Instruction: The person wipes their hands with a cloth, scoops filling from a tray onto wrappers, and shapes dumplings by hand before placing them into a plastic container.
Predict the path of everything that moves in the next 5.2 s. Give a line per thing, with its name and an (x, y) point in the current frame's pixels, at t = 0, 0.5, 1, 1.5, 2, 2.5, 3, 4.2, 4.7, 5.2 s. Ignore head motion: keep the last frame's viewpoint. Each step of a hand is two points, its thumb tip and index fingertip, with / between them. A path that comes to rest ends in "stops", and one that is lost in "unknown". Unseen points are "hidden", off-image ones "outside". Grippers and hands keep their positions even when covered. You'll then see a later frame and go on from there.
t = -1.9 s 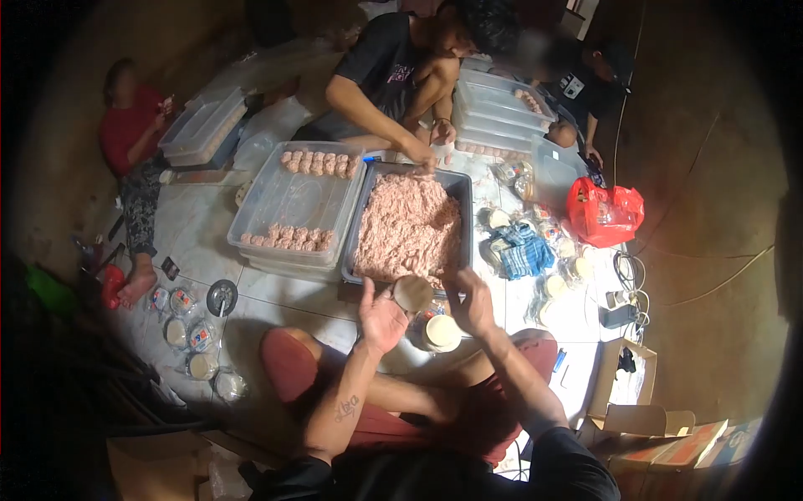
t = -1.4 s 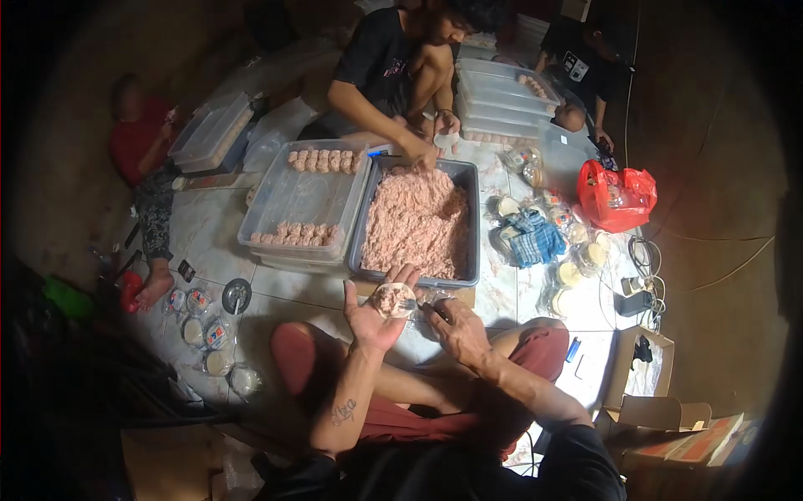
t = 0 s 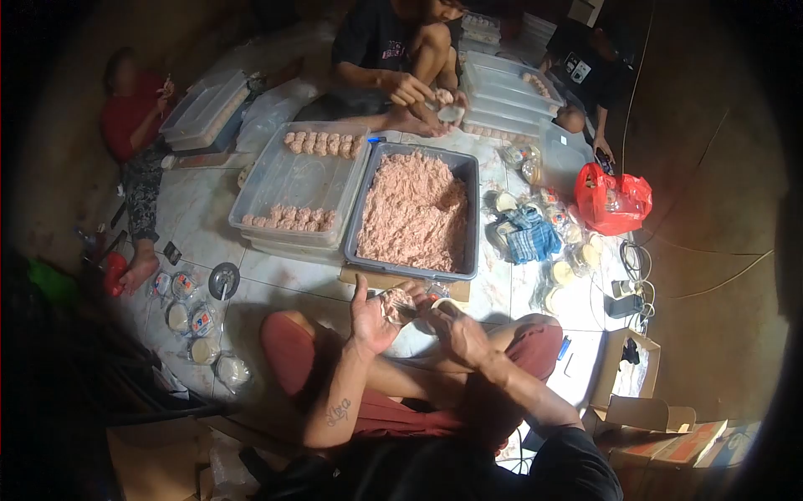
dumpling (round wrapper with meat filling): (398, 306) (394, 313) (390, 311) (386, 308) (398, 312) (388, 307) (407, 320) (402, 308) (408, 314) (401, 308)
metal fork: (418, 312) (421, 318) (418, 259) (428, 303) (437, 314) (438, 303) (442, 296) (441, 311) (426, 327) (420, 330)
left hand: (357, 277)/(410, 284) (355, 289)/(400, 288) (361, 287)/(395, 291) (350, 284)/(398, 280) (365, 283)/(419, 293) (364, 280)/(405, 284) (429, 331)/(432, 312) (429, 325)/(407, 304) (435, 329)/(418, 310) (433, 325)/(415, 305)
right hand: (445, 323)/(431, 311) (437, 323)/(427, 314) (437, 259)/(436, 257) (439, 318)/(430, 304) (450, 322)/(436, 309) (457, 316)/(453, 307) (438, 310)/(439, 312) (452, 331)/(445, 322) (428, 342)/(421, 335) (430, 348)/(421, 343)

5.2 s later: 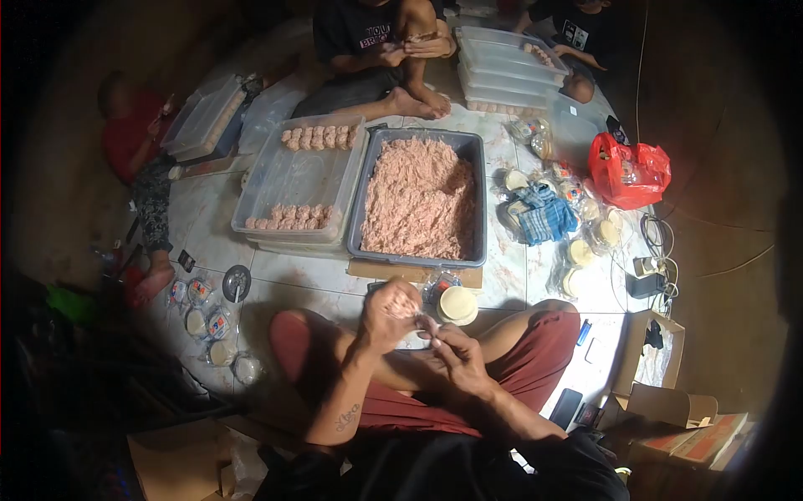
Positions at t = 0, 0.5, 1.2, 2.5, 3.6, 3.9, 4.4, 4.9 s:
metal fork: (424, 324) (438, 314) (428, 298) (436, 314) (452, 308) (436, 305) (427, 314) (445, 313)
left hand: (434, 321)/(414, 299) (430, 319)/(416, 312) (417, 315)/(405, 303) (428, 312)/(415, 305) (426, 309)/(409, 302) (435, 312)/(416, 301) (434, 310)/(418, 300) (417, 322)/(405, 302)
right hand: (435, 343)/(425, 338) (471, 327)/(461, 320) (465, 302)/(459, 294) (464, 312)/(461, 304) (475, 316)/(471, 310) (465, 321)/(463, 313) (454, 330)/(457, 325) (464, 328)/(466, 324)

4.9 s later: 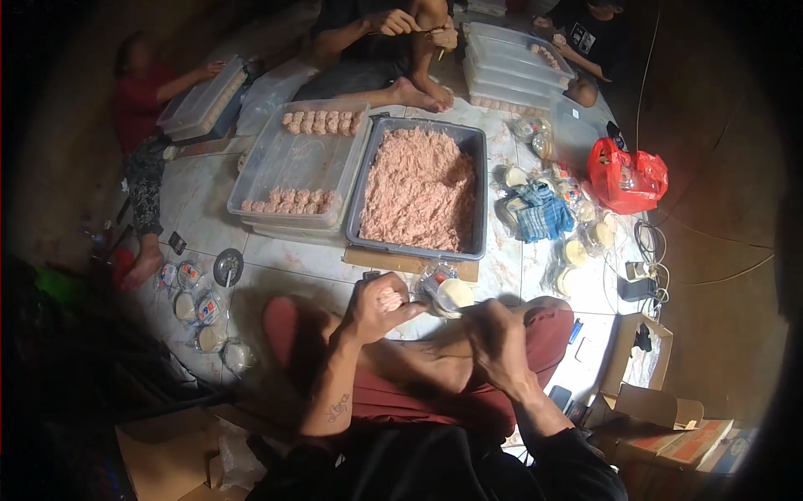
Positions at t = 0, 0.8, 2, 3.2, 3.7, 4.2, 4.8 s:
dumpling (round wrapper with meat filling): (390, 299) (352, 264) (354, 271) (365, 273) (370, 273) (362, 269) (354, 264)
metal fork: (449, 304) (405, 314) (409, 294) (526, 249) (526, 250) (513, 245) (454, 244)
left hand: (419, 312)/(407, 292) (368, 269)/(352, 264) (369, 271)/(358, 269) (375, 279)/(364, 265) (376, 279)/(369, 264) (395, 282)/(379, 259) (354, 264)/(339, 260)
right hand: (468, 320)/(469, 315) (412, 318)/(408, 311) (426, 311)/(420, 296) (531, 255)/(530, 254) (530, 256)/(529, 253) (518, 251)/(518, 244) (470, 249)/(469, 247)

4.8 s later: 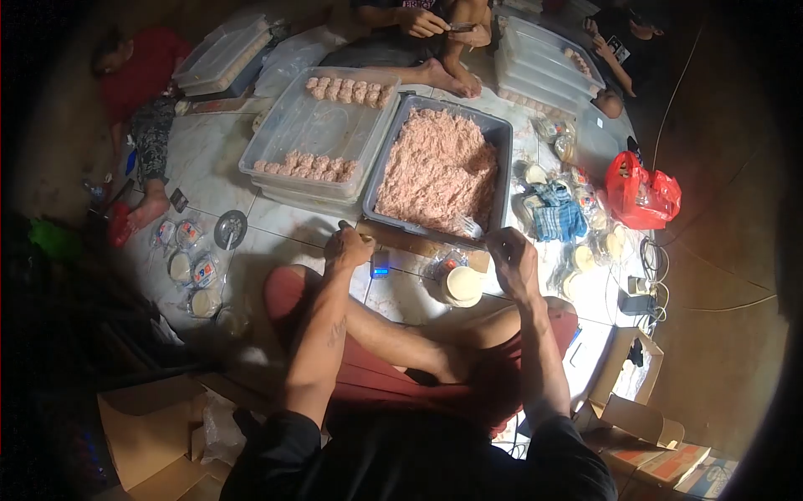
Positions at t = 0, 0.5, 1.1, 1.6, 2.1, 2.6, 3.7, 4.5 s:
dumpling (round wrapper with meat filling): (365, 239) (358, 233) (372, 248) (383, 255) stops
metal fork: (478, 232) (524, 261) (522, 259) (518, 257) (517, 258) stops
left hand: (366, 239)/(350, 233) (358, 241)/(355, 232) (383, 259)/(374, 237) (389, 265)/(384, 245) (392, 266)/(393, 249) (391, 261)/(389, 247) (396, 272)/(394, 247) (381, 233)/(366, 237)
right hand: (493, 239)/(492, 237) (532, 272)/(527, 274) stops

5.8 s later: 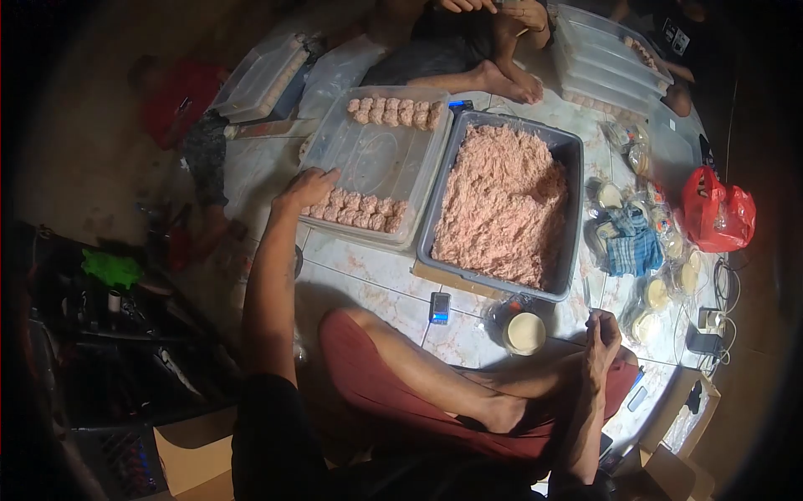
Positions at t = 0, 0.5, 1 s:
left hand: (337, 172)/(327, 184) (349, 178)/(335, 184) (395, 256)/(398, 246)

